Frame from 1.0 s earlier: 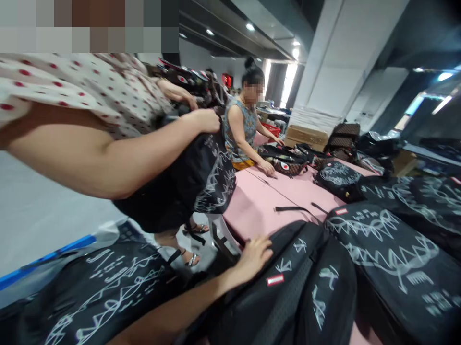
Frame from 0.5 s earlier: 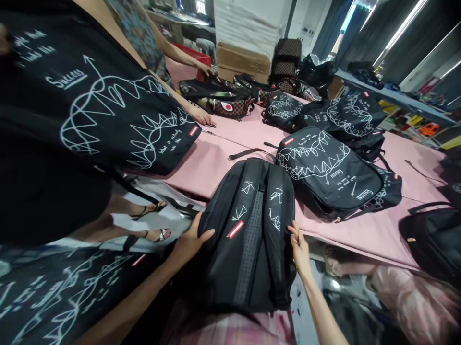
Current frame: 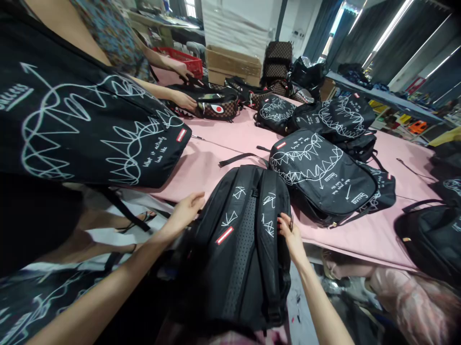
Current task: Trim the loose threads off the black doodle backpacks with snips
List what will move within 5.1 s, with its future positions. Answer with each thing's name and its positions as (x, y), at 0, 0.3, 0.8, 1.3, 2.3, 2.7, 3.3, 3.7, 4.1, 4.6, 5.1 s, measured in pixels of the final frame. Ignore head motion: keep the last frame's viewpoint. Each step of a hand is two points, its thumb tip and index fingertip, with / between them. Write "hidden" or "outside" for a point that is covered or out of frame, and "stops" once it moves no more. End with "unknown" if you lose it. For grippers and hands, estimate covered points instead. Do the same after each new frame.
black backpack with white doodles: (241, 249) (242, 241) (250, 222) (252, 226) (247, 238) (244, 227) (241, 224) (241, 234) (238, 235) (233, 247) (237, 265)
small black thread snips: (290, 223) (294, 192) (295, 184) (311, 198) (319, 213) (308, 221) (293, 230) hidden hidden hidden (265, 234)
left hand: (202, 199)/(203, 194) (258, 156)/(260, 155) (289, 161)/(290, 165) (293, 164)/(281, 163) (217, 179)/(220, 167) (220, 158)/(220, 166) (213, 165)/(210, 166) (244, 187)/(250, 185) (263, 197)/(258, 188) (248, 222)/(250, 221) (263, 202)/(256, 199)
right hand: (279, 220)/(278, 213) (285, 192)/(287, 183) (289, 183)/(287, 177) (306, 196)/(302, 204) (310, 209)/(306, 215) (298, 221)/(293, 219) (291, 235)/(287, 224) (365, 217)/(359, 211) (265, 198)/(260, 196) (277, 224)/(261, 219) (276, 228)/(266, 231)

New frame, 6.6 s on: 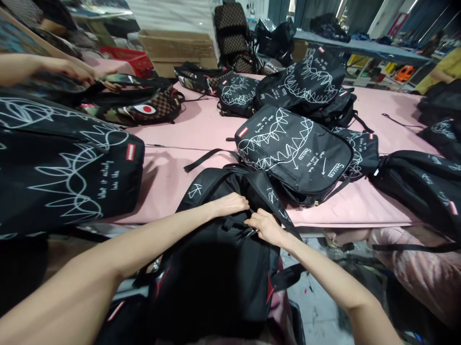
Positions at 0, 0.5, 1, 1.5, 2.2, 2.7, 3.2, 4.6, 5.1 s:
small black thread snips: (251, 231) (249, 229) (252, 202) (246, 203) (239, 204) (238, 205) (249, 198) hidden hidden
left hand: (245, 208)/(243, 211) (233, 205)/(236, 204) (232, 207)/(233, 205) (229, 207)/(231, 201) (236, 210)/(239, 202) (236, 207)/(240, 204) (231, 206)/(234, 209) (228, 210)/(231, 214) (242, 207)/(240, 207)
right hand: (259, 225)/(246, 225) (259, 224)/(244, 222) (257, 203)/(246, 201) (239, 208)/(240, 208) (239, 208)/(240, 211) (239, 205)/(240, 211) (247, 200)/(248, 189) (245, 202)/(243, 204) (259, 198)/(254, 200)

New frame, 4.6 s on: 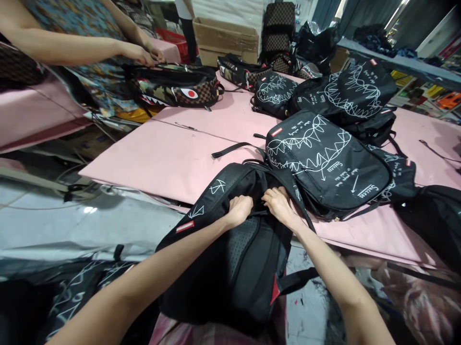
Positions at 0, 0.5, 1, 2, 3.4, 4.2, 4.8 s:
black backpack with white doodles: (234, 251) (235, 249) (233, 247) (231, 242) (205, 284) (229, 259) (225, 253)
small black thread snips: hidden hidden hidden (271, 184) hidden hidden (269, 207)
left hand: (248, 206)/(249, 210) (261, 206)/(258, 206) (252, 204)/(254, 207) (242, 190)/(246, 188) (212, 262)/(220, 266) (246, 216)/(243, 221) (230, 222)/(245, 223)
right hand: (266, 202)/(264, 204) (281, 201)/(275, 202) (268, 201)/(266, 203) (264, 190)/(267, 183) (246, 232)/(249, 229) (260, 223)/(262, 223) (264, 215)/(267, 205)

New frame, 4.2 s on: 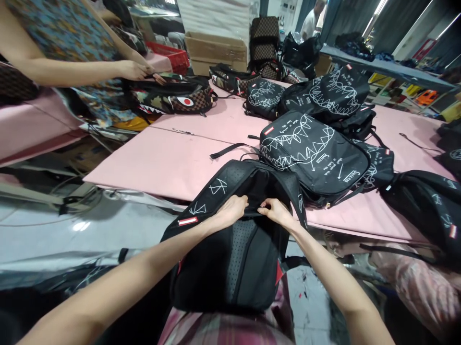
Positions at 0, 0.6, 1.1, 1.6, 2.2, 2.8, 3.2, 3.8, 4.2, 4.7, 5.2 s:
black backpack with white doodles: (234, 241) (230, 234) (228, 222) (226, 222) (248, 213) (242, 219) (244, 214) (246, 223) (241, 230) (250, 234) (245, 227)
small black thread snips: hidden (266, 192) (267, 225) (263, 219) (283, 266) (273, 294) (268, 296) (261, 298) (262, 277) (277, 269) (267, 265)
left hand: (246, 204)/(244, 209) (233, 208)/(246, 210) (222, 177)/(225, 173) (192, 230)/(192, 221) (216, 222)/(213, 219) (213, 226)/(212, 224) unknown
right hand: (260, 210)/(261, 210) (263, 199)/(264, 192) (265, 223)/(262, 222) (265, 217)/(261, 215) (279, 264)/(275, 249) (265, 273)/(260, 271) (300, 258)/(299, 265) (260, 296)/(251, 298) (252, 279)/(241, 281) (275, 262)/(268, 261) (267, 259)/(261, 258)

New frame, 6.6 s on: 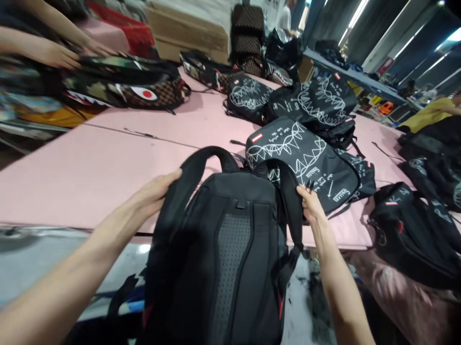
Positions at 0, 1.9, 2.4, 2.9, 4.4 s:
black backpack with white doodles: (225, 259) (234, 270) (236, 282) (233, 290) (226, 268)
small black thread snips: (310, 187) hidden hidden (333, 268) (293, 270)
left hand: (186, 173)/(195, 180) (246, 231)/(242, 224) (292, 278)/(289, 269) (289, 282)/(284, 267) (270, 257)/(271, 261)

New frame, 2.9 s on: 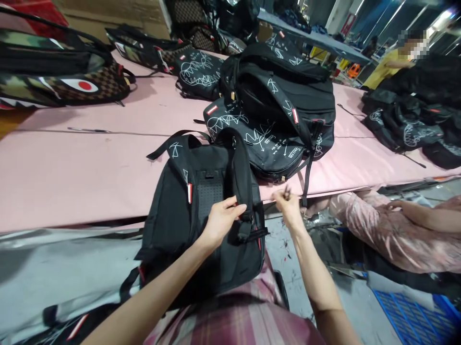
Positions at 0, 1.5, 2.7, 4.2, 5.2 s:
small black thread snips: (287, 193) (262, 208) (269, 206) (256, 214) (242, 243)
left hand: (250, 206)/(250, 202) (243, 204)/(245, 208) (219, 198)/(217, 208) (238, 213)/(237, 214) (183, 259)/(177, 266)
right hand: (270, 197)/(270, 203) (264, 210)/(267, 204) (255, 214)/(264, 215) (244, 219)/(251, 220) (233, 247)/(238, 240)

